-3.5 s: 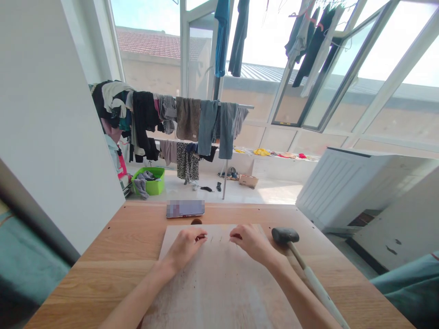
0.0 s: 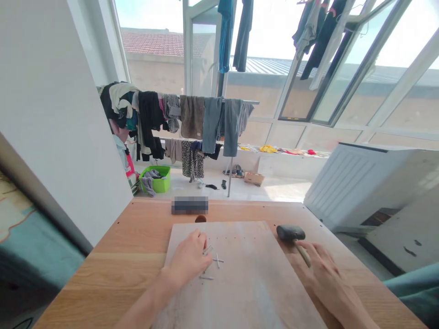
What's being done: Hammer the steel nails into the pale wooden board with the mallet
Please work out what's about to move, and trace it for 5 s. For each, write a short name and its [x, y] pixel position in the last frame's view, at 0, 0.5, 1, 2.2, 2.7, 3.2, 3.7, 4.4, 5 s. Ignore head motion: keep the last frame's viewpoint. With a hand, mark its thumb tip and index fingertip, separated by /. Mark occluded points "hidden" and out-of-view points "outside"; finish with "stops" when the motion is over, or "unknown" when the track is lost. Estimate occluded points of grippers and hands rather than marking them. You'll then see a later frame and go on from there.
black rubber mallet: [300, 249] [291, 249] [273, 255] [286, 255] [282, 247] [274, 251] [274, 251] [277, 250] [278, 250]
steel nail: [206, 249] [216, 242] [213, 224] [255, 233] [255, 235] stops
steel nail: hidden hidden hidden hidden hidden hidden hidden [217, 259] [237, 229]
left hand: [203, 253]/[205, 252] [212, 242]/[217, 245] [214, 225]/[215, 229] [257, 234]/[260, 233] [256, 236]/[258, 229] [254, 236]/[259, 231] [253, 239]/[261, 231] [213, 265]/[222, 262] [238, 234]/[244, 229]
right hand: [294, 256]/[292, 247] [293, 263]/[291, 264] [279, 274]/[273, 262] [285, 267]/[280, 262] [280, 253]/[277, 261] [277, 262]/[267, 253] [277, 262]/[267, 252] [277, 259]/[271, 253] [277, 258]/[271, 255]

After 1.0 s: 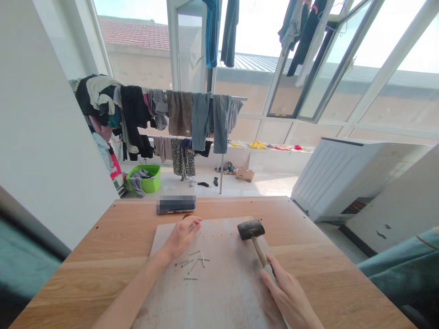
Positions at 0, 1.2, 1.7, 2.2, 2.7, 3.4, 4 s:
black rubber mallet: [259, 249] [271, 248] [266, 241] [259, 245] [259, 245] [262, 244] [263, 244]
steel nail: [199, 223] [242, 229] stops
steel nail: hidden hidden hidden hidden hidden [203, 258] [224, 226]
left hand: [200, 224]/[202, 227] [244, 229]/[247, 228] [243, 232]/[245, 224] [241, 231]/[246, 226] [240, 234]/[247, 226] [198, 264]/[208, 260] [225, 231]/[231, 226]
right hand: [264, 268]/[259, 256] [270, 260]/[266, 256] [264, 248]/[262, 255] [261, 256]/[253, 248] [261, 256]/[253, 247] [261, 253]/[257, 247] [262, 253]/[257, 249]

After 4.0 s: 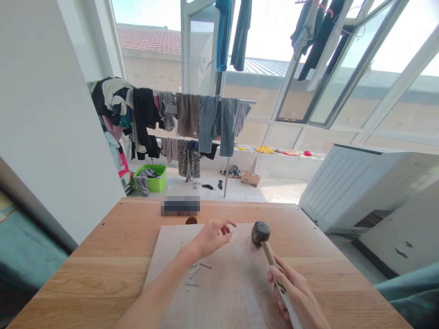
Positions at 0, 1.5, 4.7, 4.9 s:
black rubber mallet: [269, 254] [256, 255] [267, 249] [268, 250]
steel nail: [228, 232] [235, 237] stops
left hand: [229, 237]/[235, 232] [233, 240]/[241, 232] [218, 234]/[219, 230] [218, 240]/[221, 238]
right hand: [268, 264]/[262, 259] [262, 272]/[252, 253] [269, 263]/[265, 253] [270, 263]/[265, 252]

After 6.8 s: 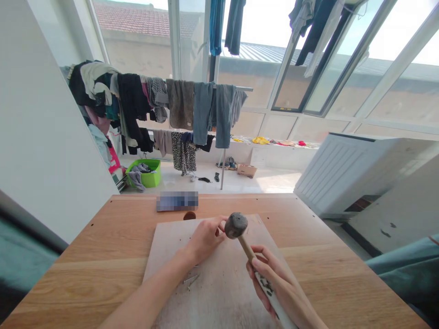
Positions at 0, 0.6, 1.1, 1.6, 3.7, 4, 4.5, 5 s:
black rubber mallet: [246, 248] [250, 244] [250, 244] [247, 246] [245, 272] stops
steel nail: hidden [196, 260] [209, 241] [218, 230] [217, 234] stops
steel nail: hidden hidden hidden hidden [198, 246] [204, 229] [209, 235] [210, 232]
left hand: [223, 235]/[231, 229] [190, 260]/[195, 256] [203, 245]/[206, 244] [217, 231]/[222, 232] [194, 253]/[197, 250] [205, 233]/[208, 228] [203, 236]/[208, 244] [206, 236]/[216, 230]
right hand: [251, 255]/[247, 253] [255, 251]/[251, 250] [255, 252]/[251, 249] [252, 253]/[248, 250] [246, 299]/[252, 297] [248, 288]/[248, 294] [249, 288]/[246, 290] [249, 286]/[246, 289]

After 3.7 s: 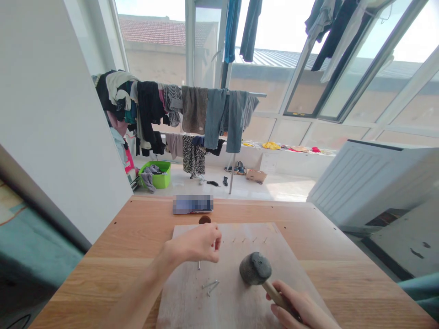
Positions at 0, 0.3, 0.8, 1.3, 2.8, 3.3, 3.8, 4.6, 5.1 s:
black rubber mallet: [264, 281] [264, 282] [264, 282] [264, 282] [245, 253] [258, 276] [258, 276] [258, 277] [238, 249]
steel nail: [217, 251] [222, 234] [226, 240] [227, 237] [223, 239] stops
steel nail: [199, 265] [199, 265] [199, 265] [199, 265] [199, 265] [199, 259] [216, 234] [216, 241] [214, 239]
left hand: [212, 258]/[215, 255] [223, 239]/[225, 233] [220, 241]/[224, 250] [223, 242]/[233, 236] [225, 244]/[230, 230] [194, 269]/[200, 265] [215, 238]/[219, 232] [216, 242]/[218, 242] [214, 242]/[221, 231]
right hand: [267, 310]/[272, 309] [268, 299]/[267, 305] [269, 299]/[265, 301] [268, 297]/[265, 300] [244, 257]/[243, 267] [255, 284]/[257, 293] [255, 280]/[253, 287] [256, 280]/[254, 290] [232, 249]/[229, 256]

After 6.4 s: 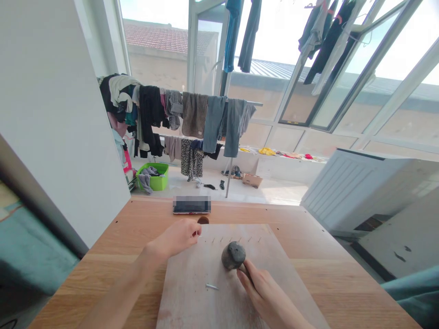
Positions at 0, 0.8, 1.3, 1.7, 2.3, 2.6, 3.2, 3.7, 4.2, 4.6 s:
black rubber mallet: [241, 267] [241, 267] [241, 268] [235, 255] [220, 248] [222, 249] [238, 270] stops
steel nail: [200, 233] [204, 236] [207, 237] [205, 239] stops
steel nail: [212, 287] [212, 287] [212, 287] [212, 287] [212, 287] [212, 287] [209, 286] [193, 235] [196, 239] [198, 239]
right hand: [240, 268]/[234, 275] [238, 270]/[235, 276] [239, 270]/[236, 277] [230, 257]/[232, 270] [215, 250]/[217, 260] [218, 252]/[222, 263] [236, 274]/[231, 282] [235, 276]/[232, 283] [235, 274]/[232, 282] [236, 277]/[233, 287]

